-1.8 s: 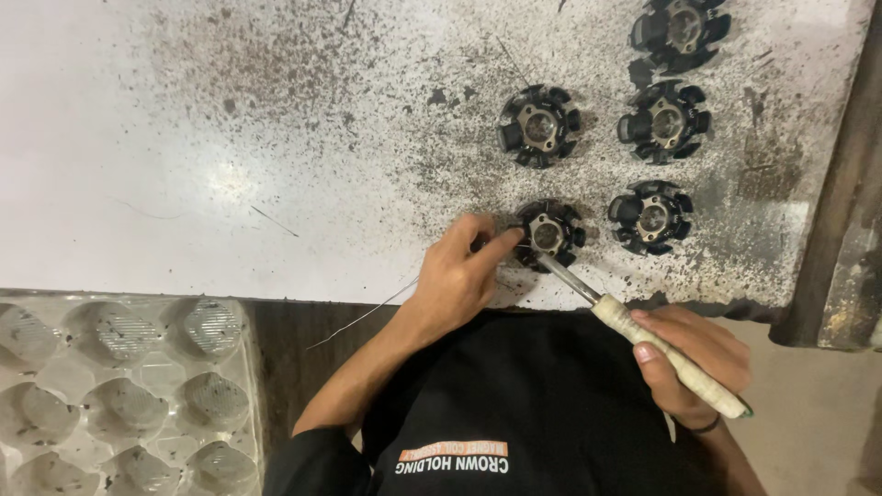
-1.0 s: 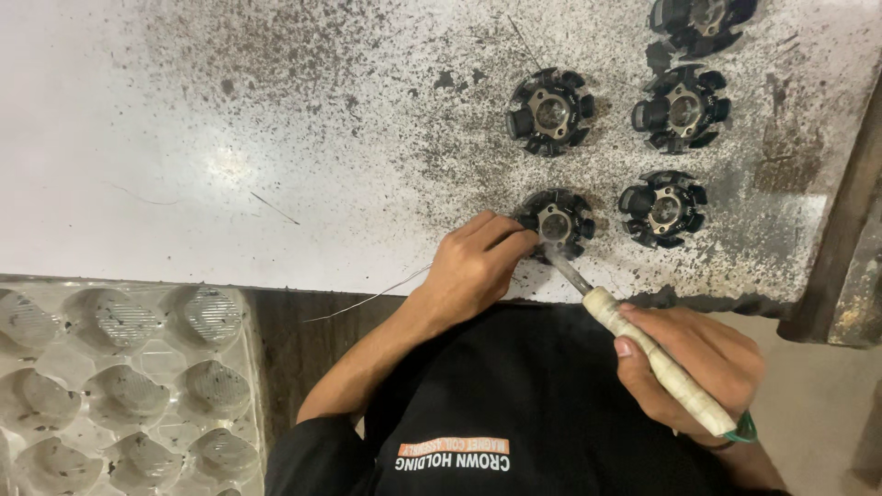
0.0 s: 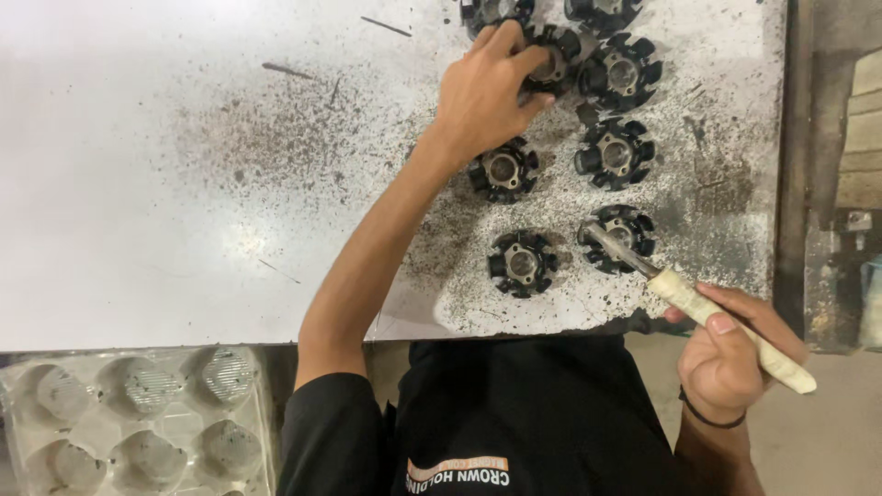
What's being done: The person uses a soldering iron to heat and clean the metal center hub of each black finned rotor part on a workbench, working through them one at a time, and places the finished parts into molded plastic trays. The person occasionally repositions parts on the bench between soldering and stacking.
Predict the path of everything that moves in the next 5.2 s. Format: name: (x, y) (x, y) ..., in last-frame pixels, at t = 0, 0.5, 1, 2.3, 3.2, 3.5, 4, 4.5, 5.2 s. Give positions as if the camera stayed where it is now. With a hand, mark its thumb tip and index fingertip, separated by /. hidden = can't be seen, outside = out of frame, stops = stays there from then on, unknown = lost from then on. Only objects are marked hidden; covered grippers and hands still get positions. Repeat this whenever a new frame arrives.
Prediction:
cream-handled soldering iron: (696, 304) (707, 292) (722, 269) (617, 49) (639, 23) (617, 148) (603, 130) (584, 130) (597, 112)
thin solder wire: (382, 282) (382, 272) (400, 276) (398, 268) (392, 274) hidden hidden hidden hidden
black finned rotor with metal hub: (547, 62) (509, 95) (517, 93) (508, 98) stops
left hand: (552, 98)/(545, 57) (512, 122)/(509, 75) (541, 112)/(507, 76) (478, 41)/(485, 29) (466, 51)/(476, 44) (464, 107)/(489, 93) (474, 123)/(487, 106) (479, 119)/(497, 106) (491, 121)/(495, 107)
right hand: (726, 323)/(711, 303) (732, 305)/(710, 288) (747, 284)/(724, 265) (611, 43)/(602, 31) (642, 10)/(626, 10) (621, 143)/(615, 134) (594, 119)/(592, 109) (567, 114)/(566, 102) (583, 94)/(580, 96)

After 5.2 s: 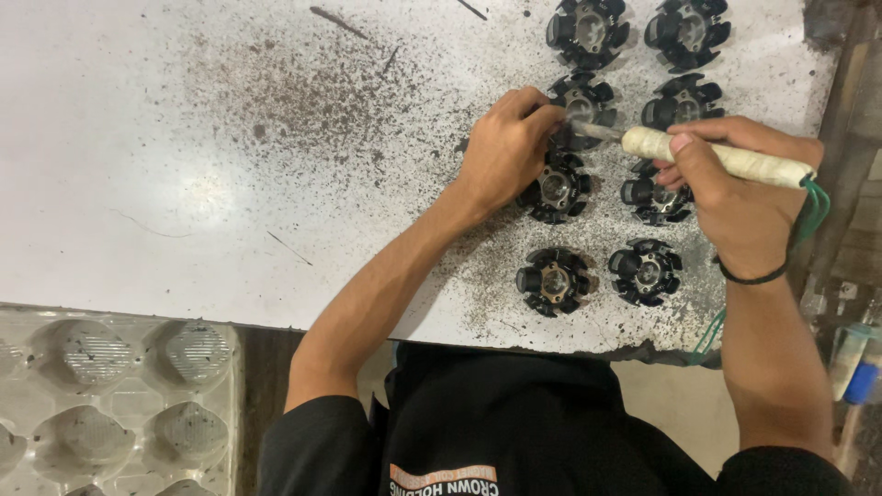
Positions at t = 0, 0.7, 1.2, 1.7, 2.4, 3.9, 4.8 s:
cream-handled soldering iron: (685, 150) (699, 268) (699, 343) (803, 340) outside hidden hidden
blue-handled soldering iron: hidden hidden hidden outside outside (650, 300) (629, 356)
left hand: (550, 129)/(558, 115) (515, 168)/(537, 149) (528, 197)/(539, 185) (511, 201)/(531, 197) (601, 387)/(624, 389) (684, 351)/(692, 349) (517, 283)/(539, 267)
right hand: (681, 131)/(673, 131) (716, 285)/(711, 267) (718, 356)/(716, 332) outside (876, 366)/outside (666, 379)/(691, 379) (637, 357)/(625, 332)

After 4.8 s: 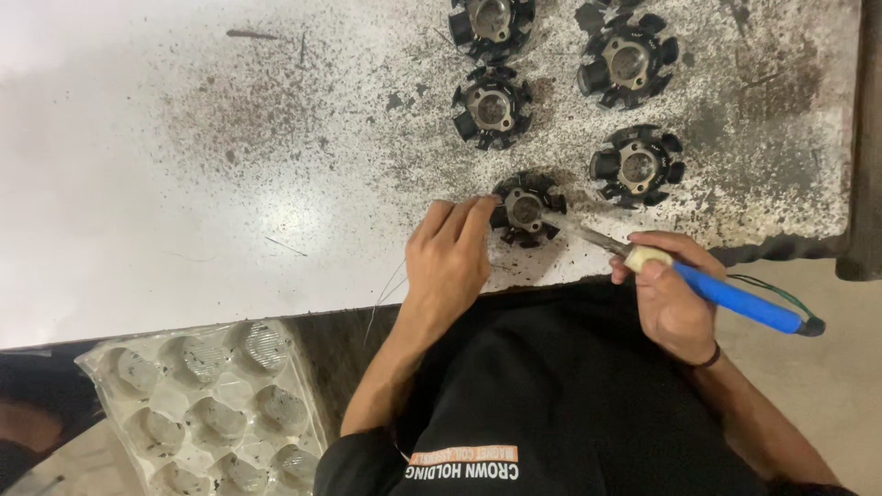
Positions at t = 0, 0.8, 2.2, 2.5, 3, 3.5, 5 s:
blue-handled soldering iron: (675, 271) (656, 282) (668, 283) (662, 288) (654, 181) (648, 169) (663, 134)
thin solder wire: (400, 269) (398, 304) hidden hidden (369, 236) hidden hidden
left hand: (478, 221)/(489, 198) (494, 240)/(502, 218) (495, 239)/(501, 213) (491, 229)/(503, 211) (440, 143)/(458, 98) (469, 133)/(472, 121) (469, 126)/(470, 117)
right hand: (656, 268)/(640, 244) (613, 272)/(609, 247) (623, 271)/(619, 243) (619, 279)/(616, 252) (611, 169)/(607, 155) (592, 154)/(586, 137) (609, 125)/(595, 112)

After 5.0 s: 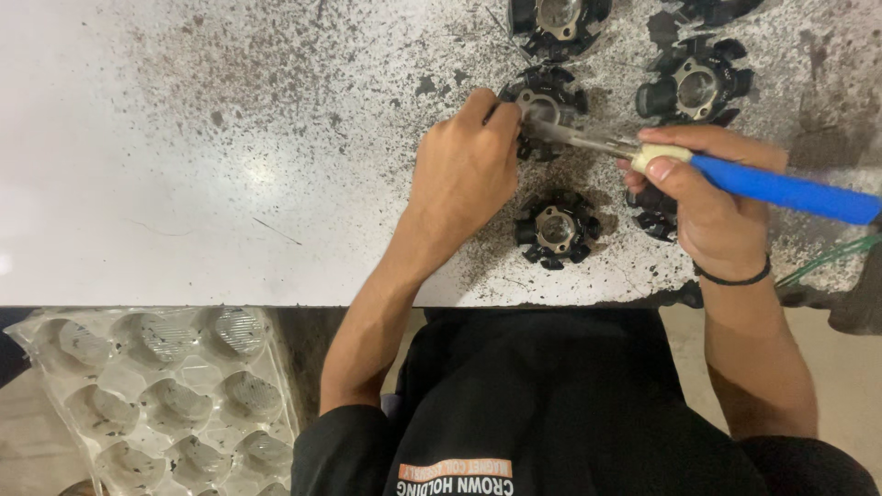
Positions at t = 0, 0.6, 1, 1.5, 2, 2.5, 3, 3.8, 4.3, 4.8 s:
blue-handled soldering iron: (696, 165) (717, 83) (707, 84) (719, 72) (717, 76) (713, 76) (728, 66) outside stops
thin solder wire: hidden (409, 251) (408, 257) hidden hidden hidden (415, 247) (412, 230) (420, 227) (421, 230)
left hand: (505, 130)/(508, 120) (504, 3)/outside (522, 10)/outside (517, 22)/(528, 5) (518, 21)/(527, 7) (514, 18)/(522, 8) outside outside outside outside
right hand: (666, 162)/(652, 144) (680, 63)/(673, 46) (665, 64)/(660, 46) (676, 57)/(666, 44) (679, 57)/(671, 37) (672, 60)/(666, 43) (694, 51)/(684, 29) outside outside outside

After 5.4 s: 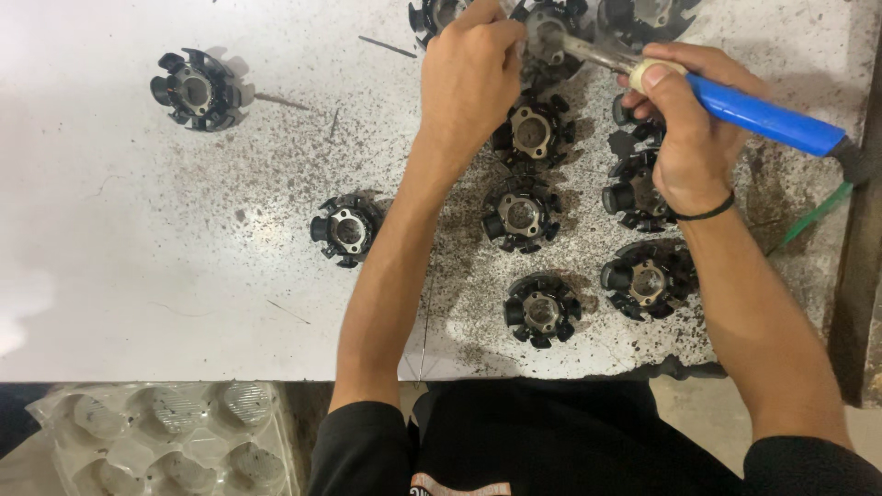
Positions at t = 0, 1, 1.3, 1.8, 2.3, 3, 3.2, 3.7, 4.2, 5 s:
blue-handled soldering iron: (692, 88) (794, 86) (776, 88) (774, 95) (776, 95) (774, 95) (815, 95) (782, 198) (782, 191) (791, 192)
thin solder wire: (425, 314) (445, 302) (450, 299) (457, 297) (456, 299) (459, 290) (486, 252) (451, 334) stops
right hand: (655, 77)/(647, 52) (772, 68)/(765, 45) (752, 70)/(744, 46) (742, 71)/(737, 47) (751, 73)/(747, 47) (741, 75)/(740, 47) (789, 79)/(789, 50) (757, 178)/(751, 156) (752, 171)/(744, 150) (761, 174)/(755, 155)

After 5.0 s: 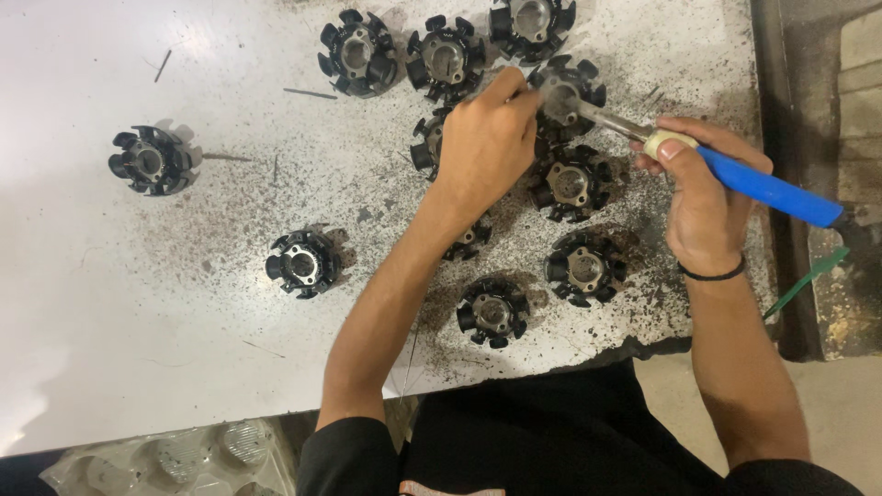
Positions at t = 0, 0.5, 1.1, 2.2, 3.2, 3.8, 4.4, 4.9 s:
blue-handled soldering iron: (697, 157) (739, 198) (683, 255) (685, 262) (696, 351) (699, 349) (701, 358) (702, 358)
left hand: (526, 114)/(535, 102) (535, 159)/(528, 150) (527, 201)/(539, 187) (531, 200)/(537, 194) (545, 281)/(557, 269) (547, 292)/(559, 275) (553, 286)/(559, 270) (543, 287)/(562, 271)
right hand: (666, 145)/(659, 128) (711, 181)/(702, 165) (658, 244)/(652, 222) (661, 250)/(656, 230) (676, 345)/(668, 319) (681, 336)/(669, 317) (679, 345)/(670, 320) (682, 348)/(674, 321)

